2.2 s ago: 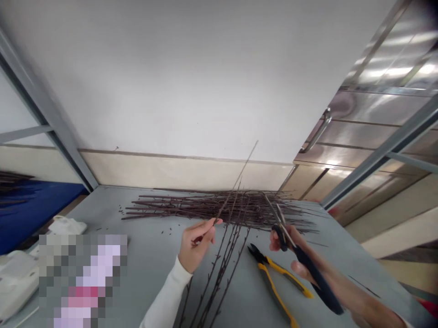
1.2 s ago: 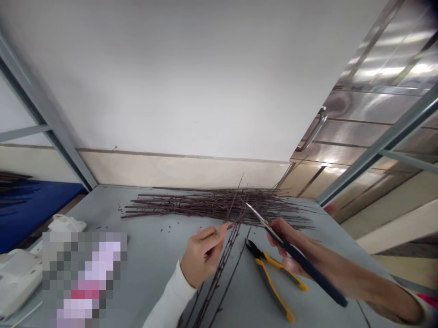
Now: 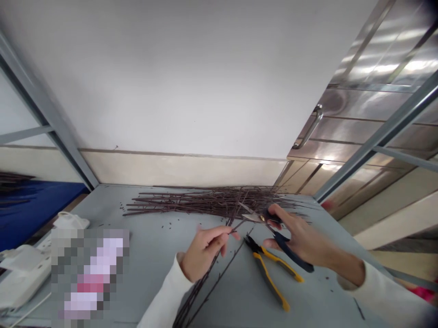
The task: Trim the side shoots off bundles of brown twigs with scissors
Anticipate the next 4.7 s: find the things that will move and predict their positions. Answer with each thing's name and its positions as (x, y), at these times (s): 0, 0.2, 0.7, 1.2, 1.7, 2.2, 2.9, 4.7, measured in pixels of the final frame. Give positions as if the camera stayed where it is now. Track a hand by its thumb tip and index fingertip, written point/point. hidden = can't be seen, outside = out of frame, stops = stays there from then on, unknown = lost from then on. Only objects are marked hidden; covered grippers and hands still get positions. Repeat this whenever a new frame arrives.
dark-handled scissors: (272, 229) (272, 226) (277, 232) (287, 245) (286, 244) (282, 241) (360, 281) (338, 273)
yellow-handled cutting pliers: (270, 264) (270, 264) (270, 264) (270, 264) (270, 264) (270, 264) (270, 264) (354, 256)
bunch of budded brown twigs: (212, 269) (213, 270) (231, 281) (234, 276) (234, 274) (234, 275) (234, 277) (238, 277)
left hand: (230, 232)/(240, 238) (229, 232)/(239, 238) (225, 236)/(233, 227) (223, 242)/(235, 227) (223, 243)/(234, 226) (220, 243)/(233, 226) (214, 231)/(220, 219) (210, 233)/(217, 221)
right hand: (263, 236)/(271, 224) (266, 227)/(277, 223) (266, 234)/(279, 230) (268, 245)/(277, 241) (267, 243)/(277, 242) (260, 236)/(282, 242) (342, 273)/(361, 280) (333, 271)/(319, 235)

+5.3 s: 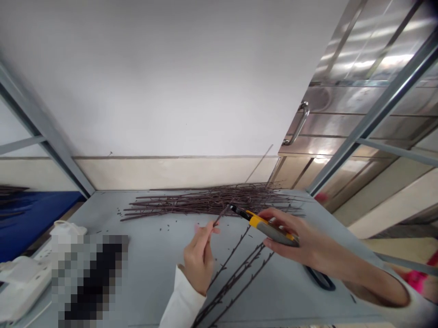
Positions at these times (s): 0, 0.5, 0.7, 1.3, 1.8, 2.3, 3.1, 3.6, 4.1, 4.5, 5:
yellow-handled cutting pliers: (264, 226) (247, 212) (243, 211) (251, 230) (252, 228) (252, 219) (263, 250) (256, 223) (256, 248) (263, 247) (264, 228)
bunch of budded brown twigs: (231, 273) (231, 271) (233, 272) (238, 282) (241, 288) (235, 279) (221, 278) (235, 277) (234, 291) (237, 296) (235, 287)
left hand: (206, 237)/(216, 222) (212, 236)/(222, 221) (215, 232)/(223, 224) (211, 231)/(221, 221) (214, 229)/(224, 230) (212, 227)/(220, 232) (210, 230)/(221, 226) (220, 239)/(226, 222) (219, 235)/(226, 221) (223, 235)/(229, 233) (227, 232)/(228, 245)
right hand: (263, 238)/(257, 222) (257, 221)/(252, 205) (256, 216)/(247, 204) (252, 249)/(247, 239) (260, 253)/(252, 241) (265, 232)/(255, 217) (267, 274)/(256, 259) (267, 239)/(267, 227) (257, 268)/(251, 255) (262, 271)/(255, 258) (271, 247)/(257, 229)

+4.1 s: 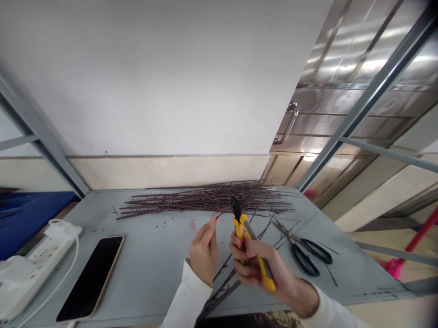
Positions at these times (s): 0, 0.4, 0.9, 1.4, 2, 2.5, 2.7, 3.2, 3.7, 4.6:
yellow-handled cutting pliers: (247, 239) (254, 238) (256, 221) (246, 211) (246, 234) (252, 240) (254, 230) (256, 225) (265, 258) (372, 272)
bunch of budded brown twigs: (227, 278) (229, 282) (228, 274) (242, 280) (251, 295) (250, 297) (248, 285) (248, 289) (236, 289) (242, 290)
left hand: (214, 228)/(220, 215) (216, 227)/(222, 227) (220, 224)/(221, 237) (225, 223)/(227, 232) (221, 223)/(223, 223) (222, 227)/(227, 230) (223, 229)/(227, 239) (226, 228)/(223, 240) (225, 230)/(223, 239) (213, 224)/(214, 226)
right hand: (247, 255)/(242, 245) (251, 257)/(246, 246) (261, 238)/(248, 222) (254, 221)/(254, 214) (239, 247)/(240, 239) (263, 273)/(246, 256) (257, 255)/(247, 234) (261, 239)/(257, 222) (271, 291)/(274, 271) (353, 262)/(363, 267)

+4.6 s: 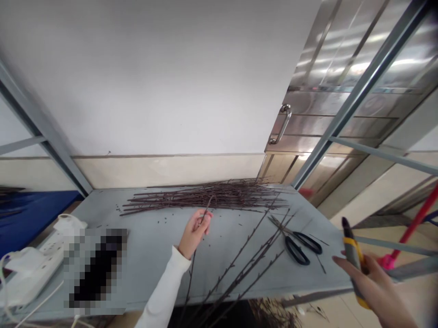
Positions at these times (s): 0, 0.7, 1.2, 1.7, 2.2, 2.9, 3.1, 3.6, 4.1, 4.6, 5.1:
dark-handled scissors: (296, 241) (296, 241) (296, 241) (296, 241) (296, 241) (296, 241) (291, 235) (319, 209) (263, 166) (257, 165) (261, 174)
yellow-handled cutting pliers: (354, 258) (263, 242) (259, 242) stops
bunch of budded brown twigs: (236, 273) (237, 280) (237, 302) (234, 282) (209, 263) (210, 256) (213, 248) (218, 237) (221, 233) (221, 237) (225, 242)
left hand: (211, 216)/(212, 219) (203, 221)/(200, 231) (200, 219)/(197, 225) (190, 209)/(191, 212) (209, 220)/(206, 217) (207, 219)/(206, 215) (209, 221)/(208, 217) (212, 224)/(210, 223) (212, 226)/(209, 226) (214, 228)/(211, 227) (215, 232)/(214, 229)
right hand: (337, 249)/(346, 254) (263, 253)/(264, 240) (268, 242)/(259, 239) (274, 297)/(259, 273) (210, 258)/(206, 255) (289, 236)/(283, 235) (296, 243)/(297, 238) (322, 223)/(328, 214) (255, 189)/(266, 188) (252, 202)/(260, 200) (256, 195)/(269, 196)

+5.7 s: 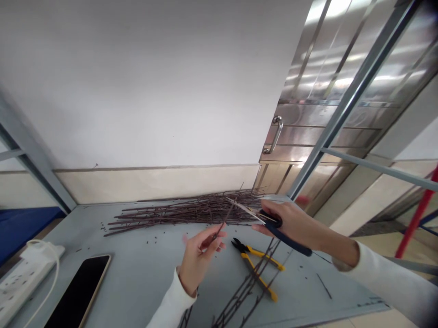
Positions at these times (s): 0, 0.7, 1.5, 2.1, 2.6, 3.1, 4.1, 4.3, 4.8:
dark-handled scissors: (269, 223) (277, 230) (264, 214) (269, 227) (299, 226) (305, 259) (310, 263) stops
yellow-handled cutting pliers: (257, 263) (257, 263) (257, 263) (257, 263) (257, 263) (257, 263) (247, 223) (248, 220) (249, 220)
bunch of budded brown twigs: (236, 287) (244, 301) (234, 297) (240, 306) (243, 297) (249, 285) (242, 283) (240, 281) (242, 287)
left hand: (220, 237)/(223, 225) (207, 254)/(226, 226) (226, 237)/(230, 234) (206, 248)/(222, 223) (196, 229)/(202, 213) (207, 234)/(210, 222) (209, 238)/(215, 228) (209, 237)/(213, 227) (214, 243)/(223, 240)
right hand: (255, 224)/(271, 220) (271, 227)/(281, 227) (253, 218)/(261, 212) (250, 228)/(268, 223) (285, 227)/(296, 217) (303, 259)/(312, 261) (249, 236)/(244, 226) (248, 234)/(242, 216) (249, 234)/(242, 220)

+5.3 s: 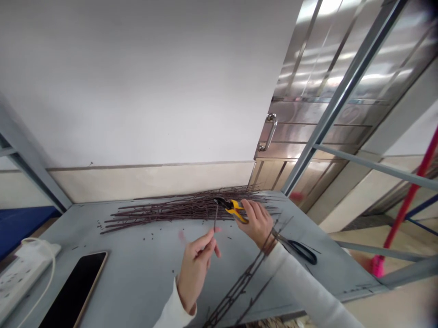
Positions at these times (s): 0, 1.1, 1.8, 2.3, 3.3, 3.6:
yellow-handled cutting pliers: (234, 209) (240, 219) (247, 236) (273, 230) (262, 258) (262, 258)
bunch of budded brown twigs: (236, 282) (228, 286) (229, 305) (229, 309) (219, 311) (204, 300)
left hand: (217, 236)/(220, 229) (209, 238)/(217, 233) (204, 237)/(211, 236) (201, 235)/(208, 227) (201, 232)/(203, 223) (209, 250)/(211, 246)
right hand: (237, 213)/(239, 202) (242, 234)/(238, 216) (244, 254)/(243, 242) (271, 245)/(272, 233) (245, 288)/(239, 274) (222, 278)/(219, 275)

